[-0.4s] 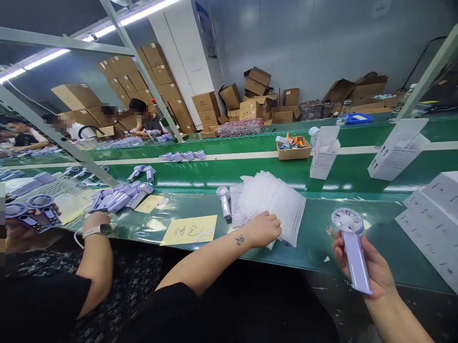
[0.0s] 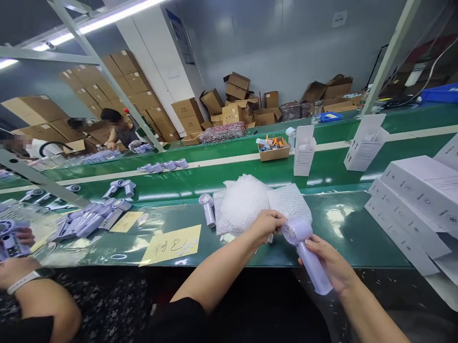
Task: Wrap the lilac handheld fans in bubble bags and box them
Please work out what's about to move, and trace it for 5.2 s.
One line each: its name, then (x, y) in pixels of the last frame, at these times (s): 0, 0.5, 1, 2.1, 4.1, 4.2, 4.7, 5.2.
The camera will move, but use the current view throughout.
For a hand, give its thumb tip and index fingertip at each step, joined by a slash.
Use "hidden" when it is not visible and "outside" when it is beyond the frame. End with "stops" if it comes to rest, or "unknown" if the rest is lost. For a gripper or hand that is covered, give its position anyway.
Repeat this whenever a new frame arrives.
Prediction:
white product box: hidden hidden hidden (430, 214) (302, 153) stops
lilac handheld fan: (308, 252) (318, 264) (323, 232) (273, 214) hidden hidden hidden hidden
lilac handheld fan: (208, 208) (208, 208) (208, 208) (208, 208) (229, 194) (261, 199) (313, 250) (309, 253)
clear bubble bag: (290, 206) (297, 216) (300, 213) (279, 218) hidden hidden hidden hidden
clear bubble bag: hidden hidden hidden hidden hidden hidden (261, 208) (290, 205)
left hand: (287, 223)/(287, 225) (292, 235)/(298, 237) (313, 212)/(310, 218) (256, 183)/(256, 186) (229, 202)/(234, 210) (256, 207)/(260, 214) (260, 225)/(260, 226) (283, 218)/(285, 220)
right hand: (303, 242)/(299, 238) (310, 241)/(307, 232) (316, 221)/(316, 223) (430, 225)/(410, 208) (284, 172)/(285, 172) (275, 190)/(273, 194) (313, 243)/(309, 235) (304, 242)/(300, 233)

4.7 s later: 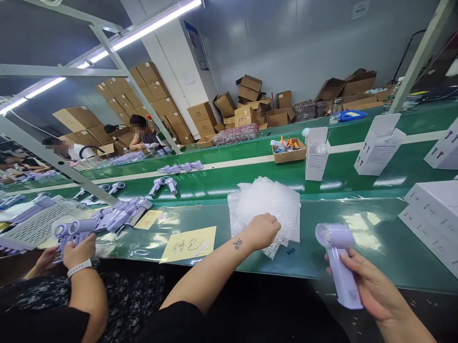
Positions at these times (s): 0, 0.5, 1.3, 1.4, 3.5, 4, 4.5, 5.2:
white product box: hidden hidden hidden hidden hidden hidden (286, 150) (277, 155)
lilac handheld fan: (340, 262) (335, 265) (356, 258) (356, 243) hidden hidden (288, 149) hidden
clear bubble bag: (278, 212) (310, 211) (316, 220) (339, 230) hidden hidden (289, 149) hidden
left hand: (277, 230)/(277, 231) (303, 224)/(306, 227) (336, 230)/(337, 233) (337, 216)/(333, 219) unknown
right hand: (339, 255)/(333, 244) (329, 252)/(323, 241) (342, 237)/(345, 239) (347, 229)/(351, 231) unknown

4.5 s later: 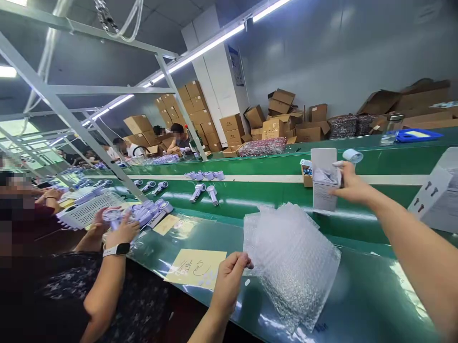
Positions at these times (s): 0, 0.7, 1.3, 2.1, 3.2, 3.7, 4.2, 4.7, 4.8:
white product box: (326, 179) (312, 184) (456, 208) stops
lilac handheld fan: hidden (221, 235) (238, 241) outside outside outside outside (434, 296) (436, 320)
clear bubble bag: hidden hidden (305, 272) (350, 275) (385, 282) (389, 286) outside (424, 289) (431, 311)
left hand: (245, 254)/(250, 266) (232, 243)/(225, 247) (239, 248)/(233, 249) (337, 308)/(335, 309) outside outside (456, 301)/(442, 301) outside/(439, 269) (455, 333)/(412, 276)
right hand: (328, 190)/(332, 165) (320, 194)/(322, 180) (318, 308)/(307, 302) outside/(370, 336) outside outside unknown

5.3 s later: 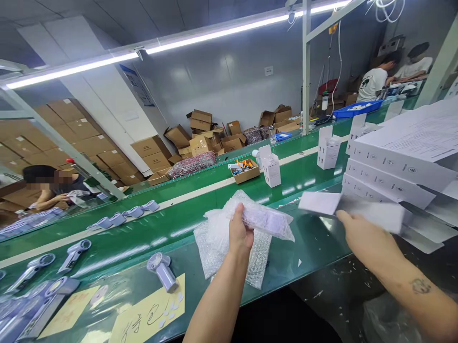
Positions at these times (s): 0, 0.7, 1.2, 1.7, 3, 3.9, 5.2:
white product box: (354, 210) (275, 219) (275, 217) (267, 174) (262, 169) stops
lilac handheld fan: (265, 220) (270, 186) (271, 179) (271, 173) hidden hidden hidden
lilac handheld fan: (162, 270) (162, 270) (162, 270) (162, 270) hidden (320, 284) (318, 257)
clear bubble bag: (268, 221) (268, 183) (270, 177) (271, 172) hidden hidden hidden
clear bubble bag: hidden (259, 262) (259, 262) (259, 262) (269, 252) (283, 227) (297, 221)
left hand: (244, 203)/(246, 206) (272, 171)/(263, 170) (284, 196)/(278, 196) (204, 230)/(204, 227) (255, 288)/(261, 279) (295, 255)/(298, 255) (299, 245)/(301, 241)
right hand: (353, 229)/(339, 225) (276, 216)/(281, 204) (278, 220)/(282, 200) (268, 185)/(273, 164) unknown

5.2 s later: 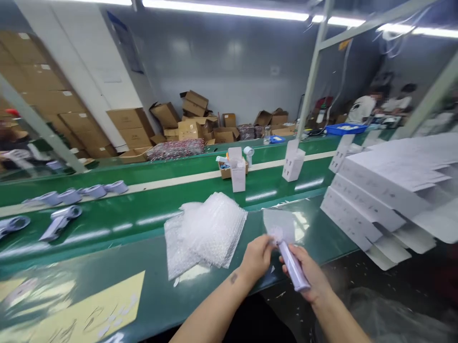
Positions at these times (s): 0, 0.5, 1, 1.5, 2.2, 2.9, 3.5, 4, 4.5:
white product box: hidden hidden (431, 178) (402, 178) (261, 236) (263, 227) (211, 163) (196, 177) (225, 172)
lilac handheld fan: (292, 264) (285, 240) (276, 210) (257, 239) (248, 206) (264, 218) (215, 161) hidden hidden
lilac handheld fan: hidden hidden hidden hidden (102, 281) (102, 281) (117, 257) (119, 258) (231, 227)
clear bubble bag: (279, 227) (287, 216) (277, 210) (263, 245) (246, 208) (264, 218) (214, 160) hidden hidden
left hand: (277, 251)/(279, 248) (277, 214)/(274, 214) (286, 236)/(272, 191) (249, 212)/(245, 209) (230, 194)/(227, 189) (280, 239)/(270, 217) (131, 265)/(118, 271) (134, 269)/(124, 279) (231, 261)/(233, 253)

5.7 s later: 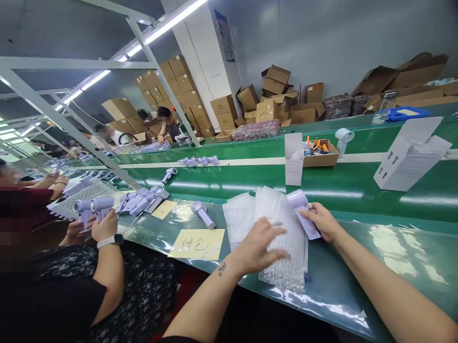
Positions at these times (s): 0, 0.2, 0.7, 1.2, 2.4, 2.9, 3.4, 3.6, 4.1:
white product box: hidden hidden hidden hidden hidden hidden outside (440, 272) outside
lilac handheld fan: (303, 212) (333, 219) (370, 328) outside hidden outside outside outside outside
clear bubble bag: (283, 238) (295, 239) (340, 252) (347, 243) outside (390, 283) (414, 226) (431, 226) outside
left hand: (280, 245)/(281, 230) (284, 261)/(286, 258) (327, 259)/(331, 265) (342, 285)/(351, 287) outside/(426, 196) (374, 230)/(355, 224) (366, 190)/(352, 193) (433, 210)/(406, 205) outside
right hand: (299, 210)/(305, 208) (328, 216)/(331, 213) (364, 314)/(348, 280) (379, 304)/(372, 274) outside unknown

